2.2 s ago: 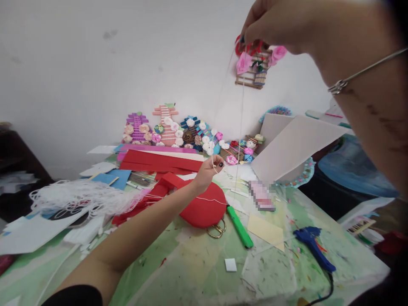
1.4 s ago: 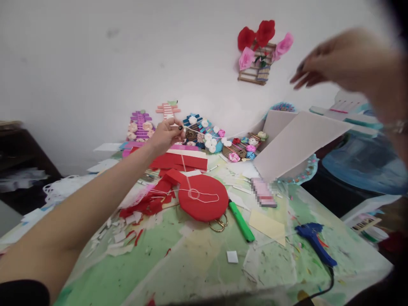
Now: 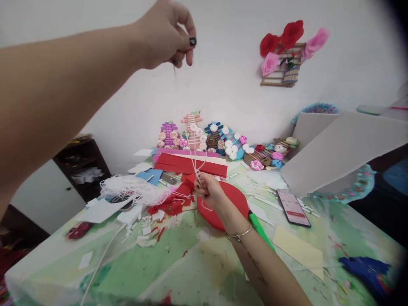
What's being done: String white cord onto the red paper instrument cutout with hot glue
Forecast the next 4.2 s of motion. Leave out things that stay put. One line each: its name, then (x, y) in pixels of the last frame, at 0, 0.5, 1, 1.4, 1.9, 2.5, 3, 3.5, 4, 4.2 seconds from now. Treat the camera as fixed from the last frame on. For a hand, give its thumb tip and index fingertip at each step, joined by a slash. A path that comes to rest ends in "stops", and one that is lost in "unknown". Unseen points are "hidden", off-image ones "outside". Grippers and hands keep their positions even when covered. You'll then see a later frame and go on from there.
folded length of white cord: (190, 140) (189, 146) (198, 157) (202, 162) (202, 163) (202, 156) (200, 156) (196, 156) stops
left hand: (194, 45)/(194, 46) (160, 91)/(158, 91) (154, 135)/(150, 133) (155, 146)/(154, 142) (158, 148)/(156, 144) (151, 146)/(151, 142) (147, 144)/(148, 141) (142, 139)/(140, 135) (139, 138)/(139, 132) (138, 141)/(139, 136)
right hand: (198, 179)/(203, 181) (225, 176)/(231, 180) (242, 168)/(247, 171) (248, 164)/(255, 169) (250, 164)/(258, 169) (254, 165)/(260, 168) (256, 167)/(261, 168) (252, 174)/(252, 174) (250, 173)/(248, 172) (252, 170)/(250, 168)

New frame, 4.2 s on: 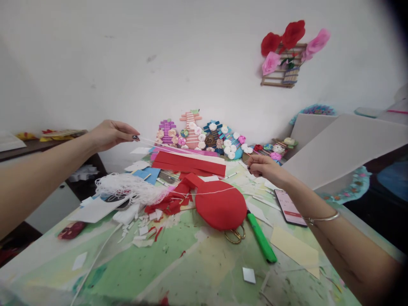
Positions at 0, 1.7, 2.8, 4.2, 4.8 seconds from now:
folded length of white cord: (193, 153) (217, 154) (255, 141) (211, 110) (200, 107)
left hand: (136, 139)/(136, 134) (171, 179)/(171, 179) (198, 181)/(198, 177) unknown

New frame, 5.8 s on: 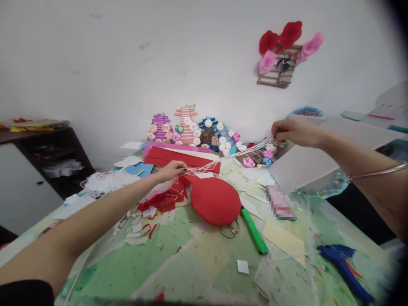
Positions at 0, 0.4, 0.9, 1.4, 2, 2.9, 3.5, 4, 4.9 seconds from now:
folded length of white cord: (229, 156) (248, 148) (244, 156) (219, 158) (188, 138) (205, 180) (217, 194) (211, 202) (205, 219)
tangled bundle of white cord: (115, 184) (115, 184) (115, 184) (136, 179) (129, 162) (141, 193) stops
left hand: (190, 169)/(186, 171) (197, 175)/(194, 176) (188, 179)/(188, 180) (161, 146)/(167, 151) (156, 79)/(160, 84) (199, 141)/(200, 147) (203, 165)/(208, 162) (201, 181)/(202, 193) (207, 212)/(218, 206)
right hand: (277, 138)/(275, 139) (306, 115)/(305, 120) (311, 120)/(314, 137) (266, 170)/(266, 170) (226, 193)/(224, 189) (202, 147)/(200, 145) (212, 161)/(216, 172) (215, 171)/(215, 180) (207, 209)/(208, 219)

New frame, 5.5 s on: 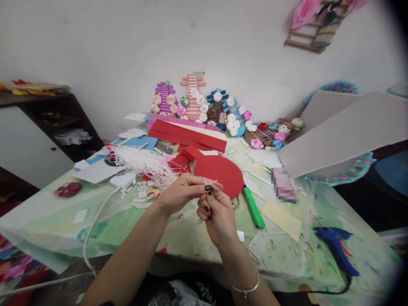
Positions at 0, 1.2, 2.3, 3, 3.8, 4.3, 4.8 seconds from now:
folded length of white cord: (207, 196) (196, 196) (193, 204) (192, 205) (190, 205) (191, 208) (199, 192)
gold-handled scissors: (235, 202) (226, 195) (229, 196) (230, 194) (228, 194) (240, 179) (249, 171)
left hand: (211, 188)/(215, 196) (206, 176)/(211, 173) (207, 190)/(217, 174) (207, 192)/(217, 175) (208, 193)/(218, 175) (196, 202)/(203, 198) unknown
right hand: (206, 189)/(207, 195) (230, 197)/(227, 189) (232, 211)/(225, 203) (231, 209)/(224, 200) (228, 210)/(222, 201) (236, 187)/(236, 188) (245, 170)/(241, 176)

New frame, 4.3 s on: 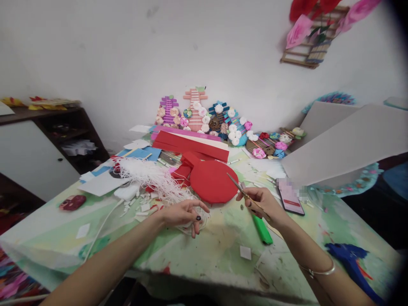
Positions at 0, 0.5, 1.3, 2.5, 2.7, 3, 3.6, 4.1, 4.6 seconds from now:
folded length of white cord: (194, 223) (203, 206) (219, 174) (222, 182) (222, 183) (221, 182) (222, 182) (219, 183) (218, 181)
tangled bundle of white cord: (152, 178) (150, 173) (148, 166) stops
gold-handled scissors: (244, 194) (253, 185) (234, 214) (229, 214) (229, 212) (227, 209) (230, 210) (237, 211) (232, 216)
right hand: (240, 201)/(240, 202) (248, 184)/(245, 189) (243, 217)/(221, 230) (238, 211)/(216, 226) (236, 208)/(216, 221) (235, 206)/(217, 220) (241, 210)/(218, 225) (249, 205)/(227, 226) (239, 217)/(220, 231)

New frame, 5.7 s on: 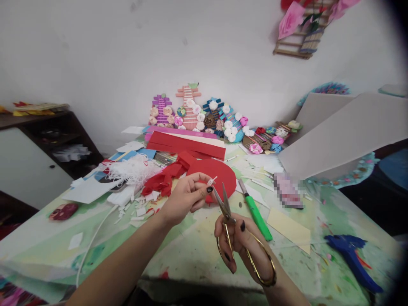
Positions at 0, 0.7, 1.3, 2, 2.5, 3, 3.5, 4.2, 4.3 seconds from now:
folded length of white cord: (211, 182) (211, 185) (212, 187) (211, 193) (189, 162) (218, 136) (194, 100) (201, 104) (204, 102)
gold-handled scissors: (229, 220) (229, 221) (227, 218) (223, 216) (237, 205) (224, 178) (231, 198) (219, 185) (219, 181)
left hand: (217, 185)/(211, 184) (214, 187)/(210, 189) (209, 188)/(211, 190) (204, 189)/(211, 194) (202, 130)/(195, 132) (235, 64)/(240, 72) outside (213, 17)/(213, 1) (217, 16)/(218, 2)
right hand: (236, 218)/(219, 235) (235, 216)/(218, 238) (234, 213)/(217, 233) (222, 216)/(214, 228) (234, 201)/(227, 211) (207, 180)/(211, 173) (218, 196)/(221, 197) (207, 181)/(210, 176) (207, 178)/(208, 174)

